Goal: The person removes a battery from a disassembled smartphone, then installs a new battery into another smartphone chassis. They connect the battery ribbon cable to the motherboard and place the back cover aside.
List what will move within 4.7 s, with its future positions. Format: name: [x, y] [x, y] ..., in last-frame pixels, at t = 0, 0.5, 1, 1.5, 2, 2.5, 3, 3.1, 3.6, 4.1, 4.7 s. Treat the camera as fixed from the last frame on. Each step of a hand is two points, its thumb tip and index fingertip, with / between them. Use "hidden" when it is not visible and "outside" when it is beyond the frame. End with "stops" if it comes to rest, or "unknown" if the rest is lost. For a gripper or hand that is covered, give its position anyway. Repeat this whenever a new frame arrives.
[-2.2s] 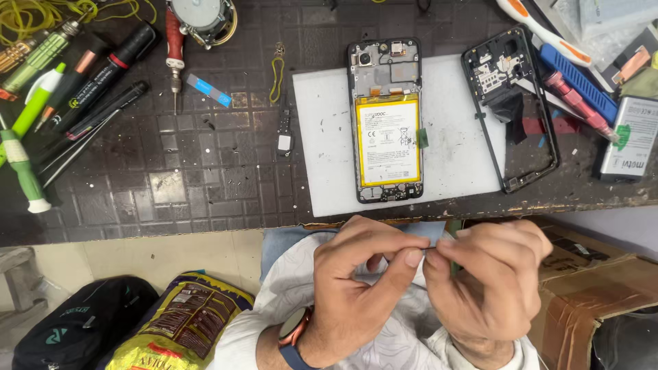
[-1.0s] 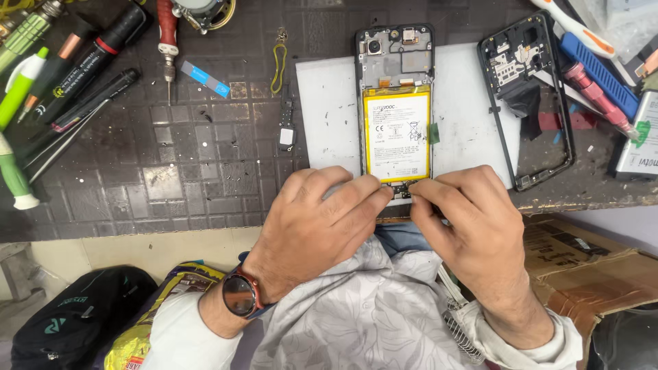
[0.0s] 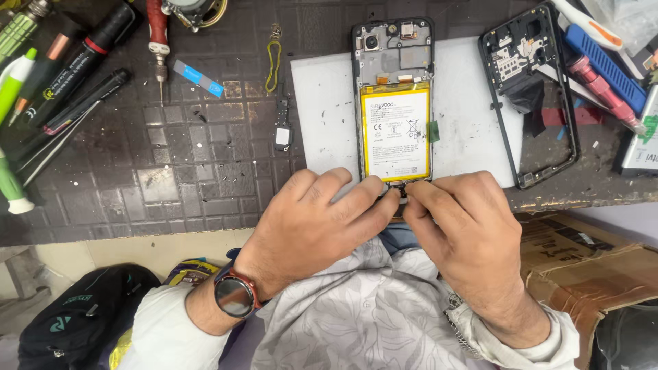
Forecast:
opened smartphone with yellow-edged battery: [394, 109] [394, 110] [396, 110] [395, 111] [394, 111] [396, 108] [396, 107] [398, 107] [400, 101] [461, 213] [461, 213]
left hand: [374, 210]/[391, 192] [374, 216]/[391, 191] [374, 216]/[388, 191] [372, 214]/[390, 192] [372, 210]/[390, 193] [374, 211]/[394, 193] [369, 210]/[390, 192] [371, 212]/[391, 195] [371, 212]/[393, 193] [379, 292]/[397, 279] [384, 284]/[414, 261]
right hand: [413, 202]/[415, 187] [412, 198]/[416, 184] [416, 198]/[418, 184] [413, 197]/[418, 187] [410, 199]/[414, 186] [411, 199]/[414, 185] [410, 201]/[413, 187] [411, 201]/[414, 187] [410, 200]/[412, 186] [408, 287]/[412, 273] [433, 267]/[438, 243]

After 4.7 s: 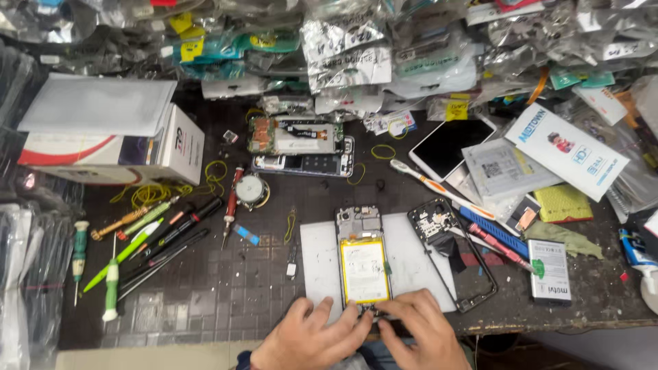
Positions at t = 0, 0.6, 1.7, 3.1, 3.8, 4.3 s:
opened smartphone with yellow-edged battery: [363, 261] [363, 261] [363, 261] [221, 227] [205, 224] [207, 225]
thin black antenna cable: hidden hidden hidden [372, 200] [372, 200] [394, 200]
left hand: [351, 332]/[367, 313] [357, 296]/[364, 273] [348, 271]/[343, 256] [207, 267]/[203, 249] [209, 260]/[186, 246] [203, 262]/[176, 248]
right hand: [384, 323]/[383, 303] [392, 292]/[395, 274] [466, 217]/[474, 219] [220, 269]/[238, 197] [234, 255]/[249, 200] [338, 201]/[346, 198]

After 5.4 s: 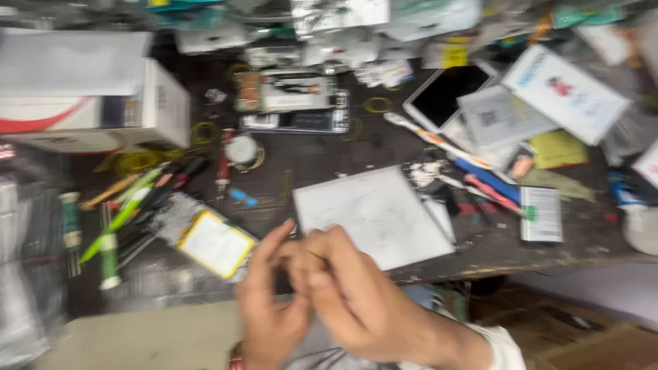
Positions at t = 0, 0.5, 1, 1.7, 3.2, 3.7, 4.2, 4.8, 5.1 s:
black phone midframe: [442, 200] [442, 200] [442, 200] [463, 207] [222, 219] stops
white foam sheet: [370, 222] [370, 222] [370, 222] [382, 228] [376, 223] [366, 227] stops
left hand: [310, 276]/[286, 227] [182, 225]/[207, 220] [98, 232]/[126, 204] [386, 276]/[379, 238] [262, 288]/[252, 291] [266, 294]/[255, 298] [268, 311]/[257, 314] stops
right hand: [308, 269]/[308, 267] [246, 240]/[245, 222] [420, 236]/[436, 221] [458, 241]/[471, 240] [402, 215]/[408, 194] [418, 209]/[424, 203] [256, 265]/[247, 253] [308, 129]/[301, 91] [309, 119]/[306, 99]

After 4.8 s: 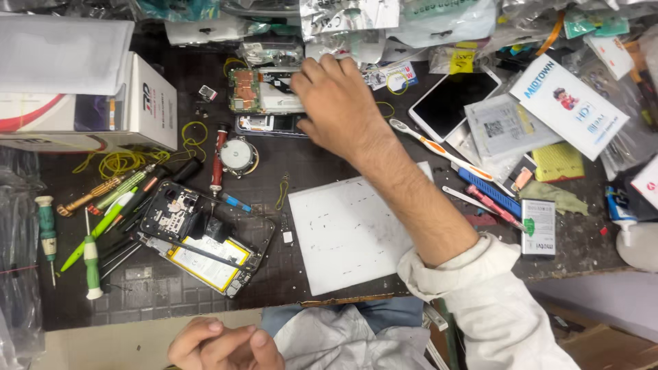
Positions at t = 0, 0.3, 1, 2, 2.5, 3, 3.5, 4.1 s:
phone chassis with green and copper motherboard: [283, 90] [280, 88] [299, 91] [383, 238] stops
white Motvi battery with green sticker: [538, 227] [538, 227] [538, 227] [538, 227] [541, 230] [572, 255] [516, 259] [405, 244]
left hand: [258, 324]/[248, 328] [259, 321]/[247, 327] [277, 326]/[261, 329] [345, 275]/[337, 265] [340, 272]/[330, 261] stops
right hand: [303, 124]/[297, 82] [305, 112]/[302, 91] [327, 111]/[335, 110] [410, 276]/[418, 264] [516, 239]/[568, 226] [570, 254]/[581, 244] [520, 265]/[560, 248] [406, 250]/[440, 219]

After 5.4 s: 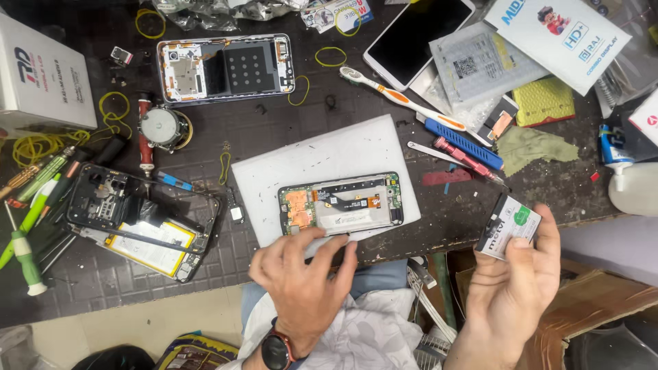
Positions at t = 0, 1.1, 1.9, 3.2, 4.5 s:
white Motvi battery with green sticker: [508, 228] [505, 254] [470, 255] [356, 211] [353, 209]
left hand: [349, 248]/[340, 243] [470, 283]/[448, 233] [419, 261]/[415, 243] [300, 233]/[281, 215] [300, 231]/[284, 210]
right hand: [518, 239]/[539, 208] [504, 259]/[575, 239] [470, 263]/[529, 232] [361, 222]/[399, 183] [352, 218]/[365, 191]

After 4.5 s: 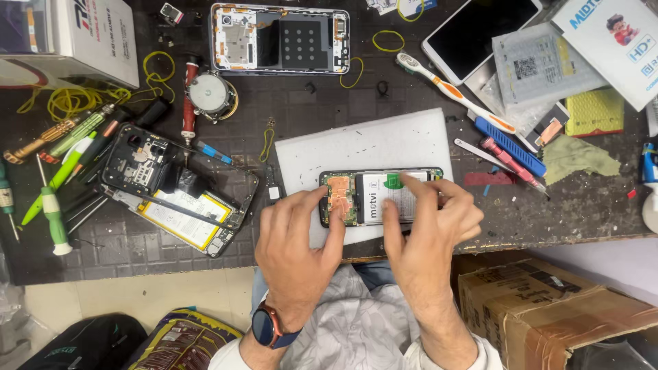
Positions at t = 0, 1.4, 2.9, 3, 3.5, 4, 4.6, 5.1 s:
left hand: [335, 212]/[321, 189] [346, 226]/[349, 194] [346, 232]/[345, 196] stops
right hand: [386, 206]/[404, 180] [369, 230]/[363, 203] [359, 211]/[361, 194] [359, 214]/[361, 193] [367, 217]/[355, 188] [377, 215]/[357, 191] [386, 211]/[357, 190] [391, 205]/[355, 191]

